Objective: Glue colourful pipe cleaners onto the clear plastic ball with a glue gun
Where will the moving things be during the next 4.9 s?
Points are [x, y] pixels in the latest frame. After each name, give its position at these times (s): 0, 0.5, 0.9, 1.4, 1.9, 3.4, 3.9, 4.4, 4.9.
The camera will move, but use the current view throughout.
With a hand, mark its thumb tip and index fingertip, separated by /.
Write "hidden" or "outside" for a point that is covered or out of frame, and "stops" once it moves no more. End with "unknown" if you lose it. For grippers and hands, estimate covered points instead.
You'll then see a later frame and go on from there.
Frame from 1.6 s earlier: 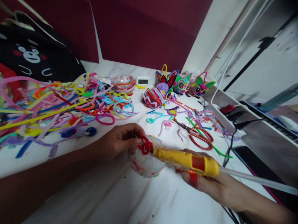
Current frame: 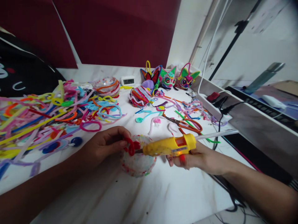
yellow glue gun: [171, 146] [175, 146] [177, 143] [177, 145] [176, 149] [165, 174] [169, 179] [171, 178] [176, 177]
right hand: [171, 169]/[172, 164] [174, 164]/[171, 160] [175, 160]/[175, 159] [177, 161]/[174, 159] [174, 165]/[175, 166] [165, 179]/[166, 178] [169, 180]/[170, 181] [171, 179]/[171, 180] [175, 175]/[174, 178]

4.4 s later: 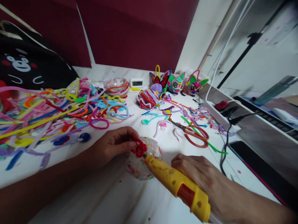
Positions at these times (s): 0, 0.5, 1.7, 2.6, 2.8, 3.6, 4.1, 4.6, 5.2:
yellow glue gun: [177, 184] [182, 183] [182, 165] [180, 161] [178, 153] [175, 160] [172, 166] stops
red pipe cleaner: [140, 149] [140, 148] [140, 148] [140, 148] [140, 148] [144, 151] [148, 149] [149, 147] [148, 143]
left hand: [140, 145]/[135, 143] [141, 145]/[138, 145] [141, 144]/[137, 145] [139, 143]/[136, 144] [140, 145]/[137, 143] [142, 150]/[141, 148] [141, 159]/[146, 139] [140, 161]/[144, 149] [137, 163]/[144, 152]
right hand: [178, 185]/[177, 186] [182, 182]/[180, 185] [184, 176]/[180, 171] [182, 172]/[179, 168] [181, 161]/[178, 160] [147, 152]/[145, 150] [150, 152]/[156, 151] [152, 144]/[157, 145] [151, 138]/[152, 140]

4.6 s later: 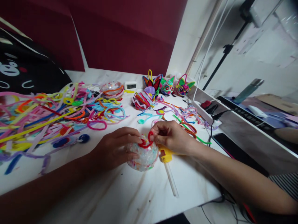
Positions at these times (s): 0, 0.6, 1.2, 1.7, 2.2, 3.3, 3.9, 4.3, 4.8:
clear plastic ball: [142, 154] [143, 154] [143, 154] [143, 154] [144, 154] [143, 153] [142, 153] [140, 152] [140, 147]
red pipe cleaner: [146, 142] [145, 139] [143, 139] [143, 139] [142, 140] [142, 141] [142, 141] [140, 141] [140, 138]
left hand: [139, 154]/[142, 144] [136, 156]/[142, 147] [136, 156]/[141, 149] [136, 156]/[143, 149] [134, 156]/[144, 149] [134, 154]/[142, 150] [135, 154]/[142, 152] [128, 148]/[132, 148] [131, 145]/[137, 132]
right hand: [149, 139]/[153, 140] [148, 135]/[148, 136] [142, 134]/[141, 137] [136, 136]/[138, 137] [137, 136]/[135, 139] [148, 163]/[141, 136] [137, 167]/[136, 129] [143, 163]/[133, 127] [143, 160]/[138, 125]

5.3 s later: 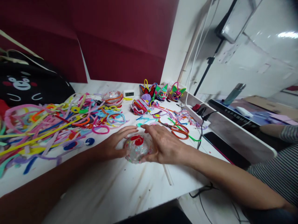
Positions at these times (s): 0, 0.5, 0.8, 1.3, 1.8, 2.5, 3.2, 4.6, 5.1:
yellow glue gun: [161, 147] [161, 147] [161, 147] [161, 146] [164, 139] [168, 153] [160, 155] [156, 167] [154, 167]
left hand: [129, 152]/[137, 132] [134, 154]/[137, 131] [138, 155]/[138, 132] [134, 152]/[139, 133] [136, 148]/[137, 135] [133, 141]/[137, 140] stops
right hand: [142, 160]/[139, 128] [144, 154]/[137, 129] [151, 143]/[142, 130] [170, 154]/[162, 140] [170, 149]/[163, 137] [170, 162]/[165, 160] [162, 162]/[160, 161] [160, 174]/[155, 171] [158, 174]/[154, 173]

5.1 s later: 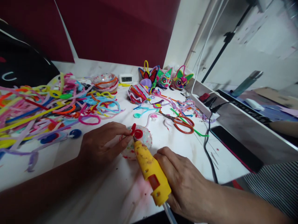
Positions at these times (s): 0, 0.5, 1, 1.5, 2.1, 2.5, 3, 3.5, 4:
yellow glue gun: [151, 170] [150, 169] [149, 168] [150, 170] [149, 171] [147, 171] [154, 177] [161, 180] [171, 162]
left hand: [128, 136]/[131, 134] [128, 135]/[131, 134] [127, 135]/[130, 134] [128, 135]/[131, 134] [129, 134]/[132, 134] [130, 132]/[133, 132] [132, 133]/[133, 133] [134, 136]/[138, 131] [134, 132]/[137, 132]
right hand: [156, 178]/[151, 174] [153, 180]/[147, 174] [156, 182]/[148, 174] [156, 185]/[149, 180] [154, 186]/[148, 179] [153, 186]/[146, 178] [161, 186]/[152, 181] [162, 190]/[158, 187] [171, 169]/[166, 167]

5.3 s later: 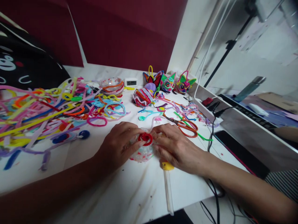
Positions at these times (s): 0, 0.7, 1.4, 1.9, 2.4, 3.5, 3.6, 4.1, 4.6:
left hand: [140, 140]/[144, 133] [141, 140]/[142, 136] [135, 138]/[141, 137] [136, 137]/[140, 139] [136, 137]/[138, 140] [137, 137]/[137, 140] [137, 137]/[139, 140] [136, 138]/[140, 136] [139, 141]/[142, 134]
right hand: [156, 146]/[148, 143] [155, 145]/[150, 147] [152, 137]/[148, 141] stops

